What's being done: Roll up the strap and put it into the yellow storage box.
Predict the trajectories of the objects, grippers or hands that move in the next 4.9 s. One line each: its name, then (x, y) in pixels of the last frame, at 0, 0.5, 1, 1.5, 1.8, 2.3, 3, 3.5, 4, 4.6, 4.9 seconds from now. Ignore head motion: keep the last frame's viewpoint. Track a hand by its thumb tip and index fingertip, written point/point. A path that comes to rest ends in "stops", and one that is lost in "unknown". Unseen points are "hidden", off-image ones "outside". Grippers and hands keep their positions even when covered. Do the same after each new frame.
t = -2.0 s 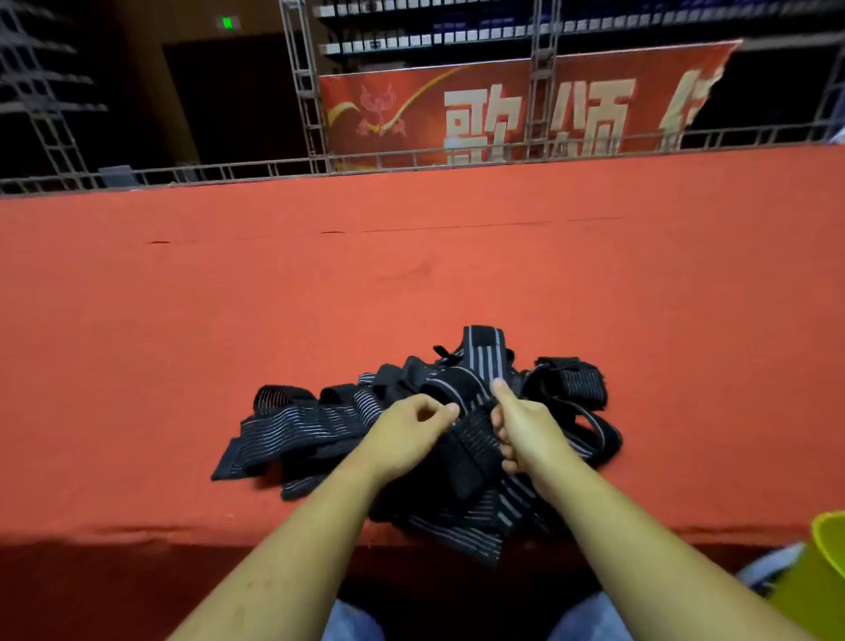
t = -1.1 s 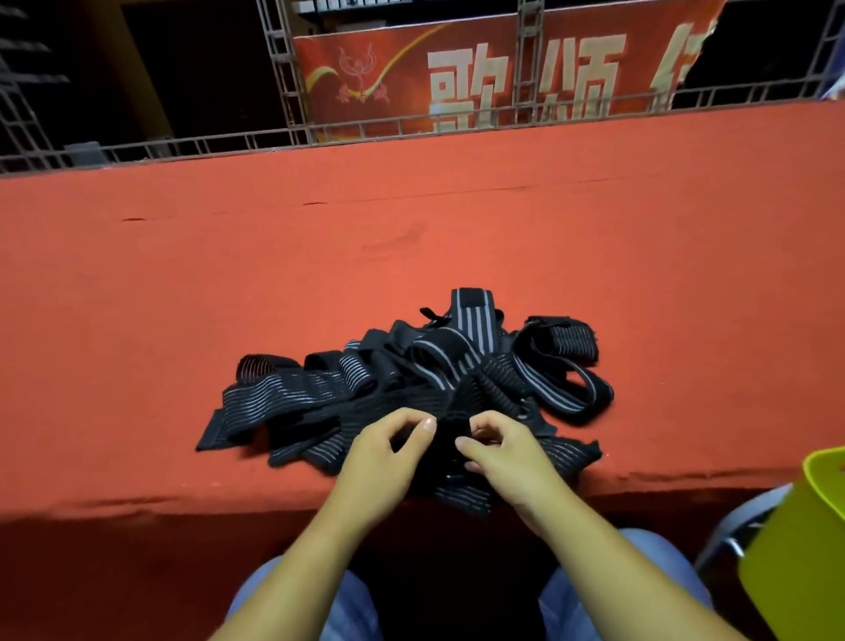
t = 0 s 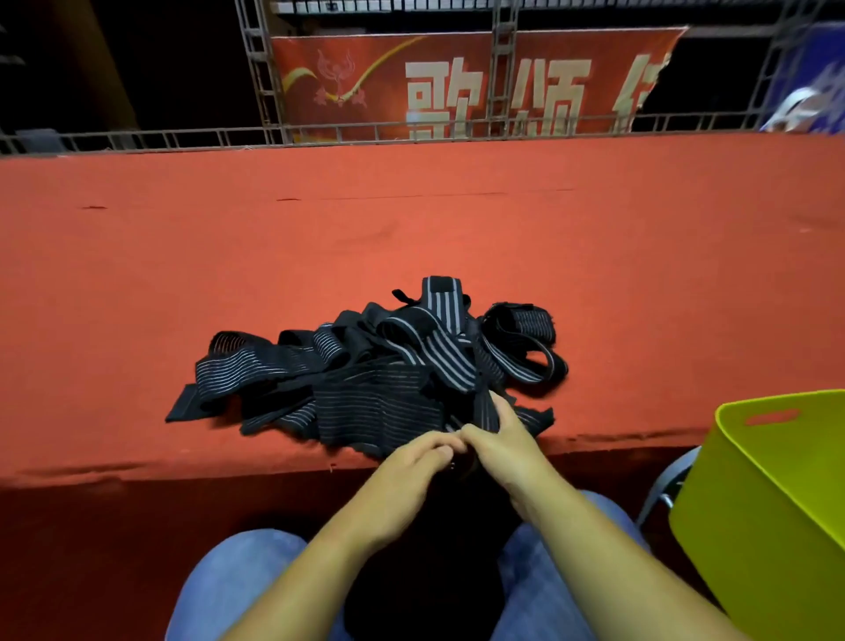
black elastic strap with thin stripes: (478, 430) (476, 439) (494, 442) (478, 441) (466, 446) (478, 457) (476, 442) (429, 413) (428, 489) (455, 531) (446, 524)
left hand: (453, 452)/(469, 450) (457, 402)/(453, 396) (429, 395)/(438, 410) (455, 400)/(443, 409) (432, 417)/(440, 412) (464, 432)/(465, 430) (427, 407)/(439, 414) (319, 388)/(332, 367) (353, 444)/(357, 421) (427, 493)/(451, 501) (426, 508)/(432, 492)
right hand: (459, 436)/(463, 393) (463, 441)/(444, 420) (504, 431)/(486, 429) (506, 484)/(495, 464) (498, 480)/(450, 436) (496, 499)/(448, 441) (502, 430)/(505, 428) (501, 452)/(498, 449) (505, 454)/(500, 438) (507, 459)/(446, 461) (490, 484)/(461, 485)

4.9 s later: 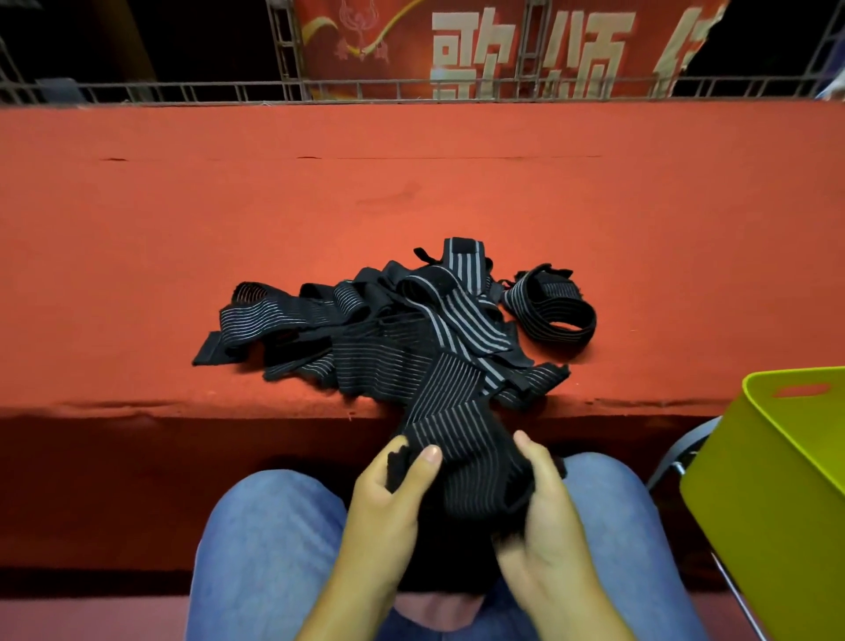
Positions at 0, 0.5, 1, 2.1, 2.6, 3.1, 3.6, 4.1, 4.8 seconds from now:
black elastic strap with thin stripes: (462, 469) (454, 479) (462, 483) (447, 496) (442, 481) (474, 457) (493, 436) (445, 465) (437, 479)
left hand: (444, 453)/(449, 439) (434, 447)/(437, 428) (449, 457)/(453, 444) (395, 414)/(407, 431) (415, 468)/(410, 492) (345, 452)/(370, 448) (384, 487)/(394, 472) (409, 409)/(424, 401) (415, 417)/(436, 402)
right hand: (507, 435)/(478, 436) (464, 450)/(449, 441) (485, 455)/(470, 446) (483, 441)/(454, 436) (468, 422)/(442, 419) (568, 389)/(536, 377) (564, 364)/(529, 354) (465, 420)/(455, 441) (457, 415)/(431, 418)

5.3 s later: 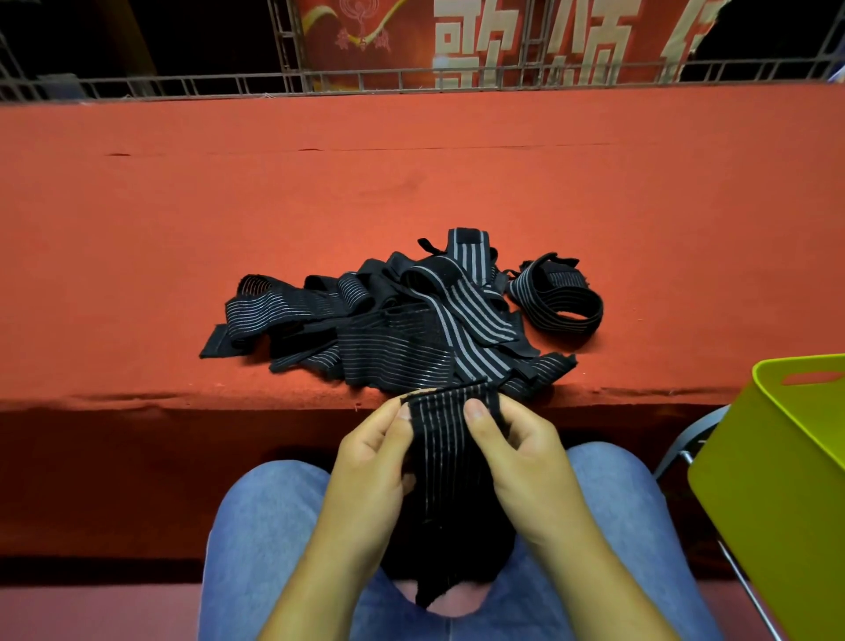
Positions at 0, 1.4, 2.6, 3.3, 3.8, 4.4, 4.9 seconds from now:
black elastic strap with thin stripes: (446, 469) (450, 470) (455, 458) (453, 456) (461, 453) stops
left hand: (413, 408)/(447, 395) (429, 417)/(447, 402) (427, 425)/(438, 404) (432, 431)/(440, 401) (436, 438)/(437, 394) (431, 434)/(435, 402) (423, 448)/(439, 403)
right hand: (469, 402)/(448, 404) (461, 411)/(467, 389) (478, 429)/(465, 388) (476, 420)/(466, 401) (477, 423)/(472, 393) (469, 426)/(455, 409) (467, 426)/(466, 396)

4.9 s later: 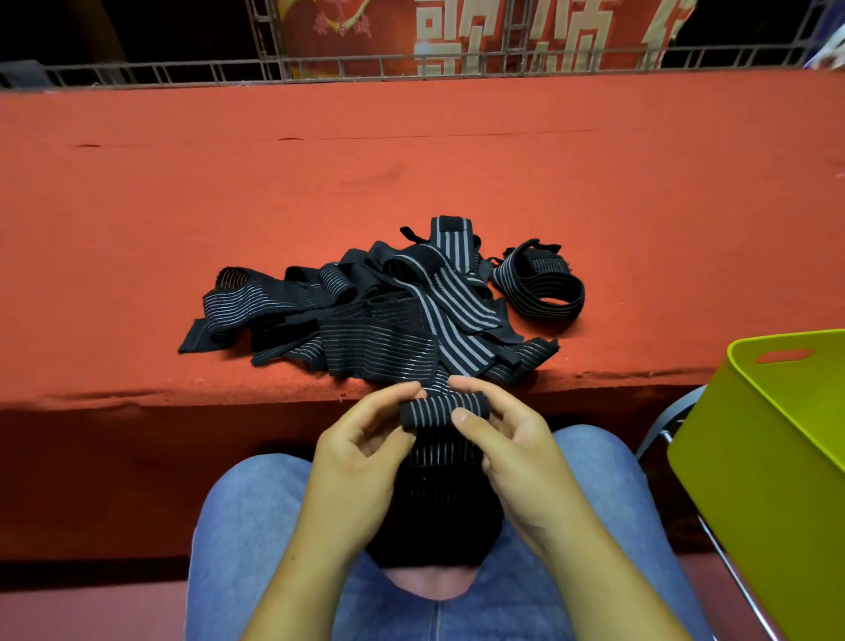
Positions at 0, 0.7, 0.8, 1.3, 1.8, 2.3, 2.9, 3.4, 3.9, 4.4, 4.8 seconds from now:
left hand: (406, 437)/(421, 391) (417, 417)/(407, 369) (416, 419)/(407, 371) (412, 421)/(414, 380) (417, 436)/(428, 385) (424, 420)/(421, 386) (421, 426)/(420, 375) (424, 421)/(421, 368) (428, 441)/(437, 393) (421, 429)/(419, 385) (420, 440)/(428, 395)
right hand: (450, 414)/(448, 384) (447, 414)/(462, 360) (443, 407)/(464, 360) (450, 414)/(441, 393) (457, 409)/(443, 390) (457, 415)/(457, 373) (453, 394)/(435, 394) (465, 402)/(459, 368) (453, 410)/(452, 376) (450, 420)/(452, 377) (450, 405)/(441, 397)

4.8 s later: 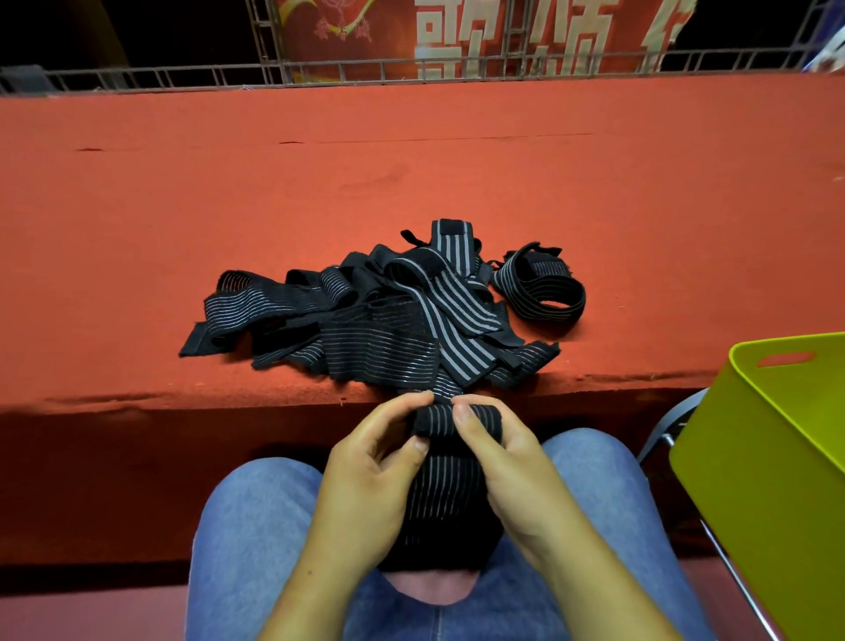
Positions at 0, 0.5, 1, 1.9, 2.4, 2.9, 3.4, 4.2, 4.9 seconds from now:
black elastic strap with thin stripes: (450, 443) (448, 443) (446, 440) (446, 440) (452, 445) (437, 443) (444, 442) (464, 426) (442, 439)
left hand: (422, 443)/(430, 398) (435, 428)/(429, 396) (425, 440)/(426, 388) (425, 441)/(425, 399) (443, 439)/(434, 403) (410, 419)/(411, 375) (432, 440)/(427, 390) (439, 452)/(439, 420) (422, 426)/(432, 411)
right hand: (452, 408)/(442, 400) (447, 426)/(449, 389) (448, 401)/(443, 391) (450, 409)/(443, 400) (455, 417)/(448, 404) (438, 416)/(433, 394) (442, 414)/(439, 394) (473, 407)/(470, 385) (448, 448)/(437, 408)

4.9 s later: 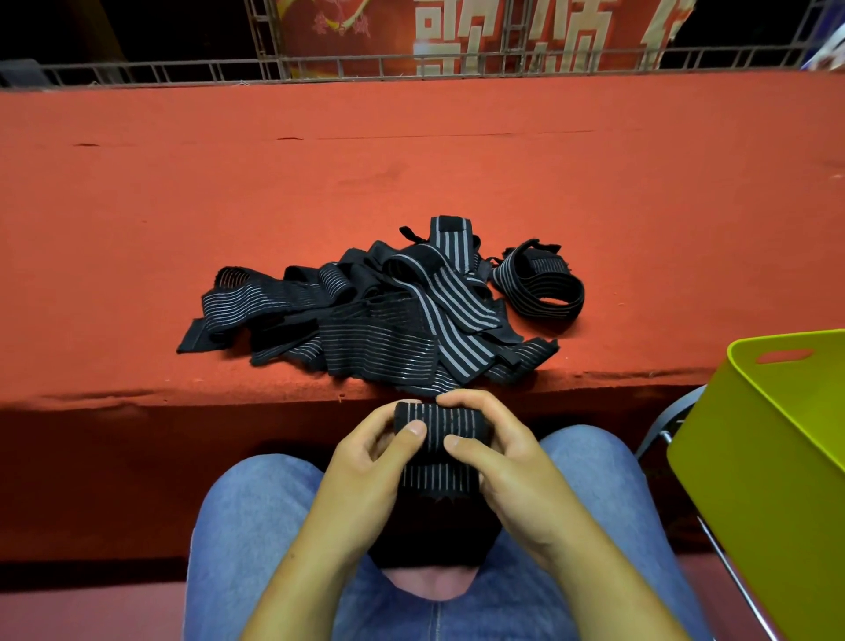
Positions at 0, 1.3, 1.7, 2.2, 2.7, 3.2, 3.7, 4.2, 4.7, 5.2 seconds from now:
black elastic strap with thin stripes: (441, 436) (454, 422) (519, 384) (672, 354) outside (796, 426) (773, 438) (778, 441) (823, 442) (823, 442)
left hand: (421, 423)/(432, 408) (445, 427)/(441, 392) (505, 397)/(508, 368) (667, 376)/(669, 335) (756, 387)/(773, 344) (789, 433)/(806, 392) (779, 440)/(807, 399) (782, 459)/(824, 394) (703, 398)/(731, 361) (480, 388)/(483, 342)
right hand: (447, 445)/(436, 405) (467, 416)/(460, 399) (520, 404)/(520, 376) (654, 388)/(688, 385) (818, 376)/(838, 368) (813, 446)/(806, 415) (796, 447)/(775, 430) (815, 458)/(796, 431) (827, 325)/(833, 336) (565, 344)/(565, 354)

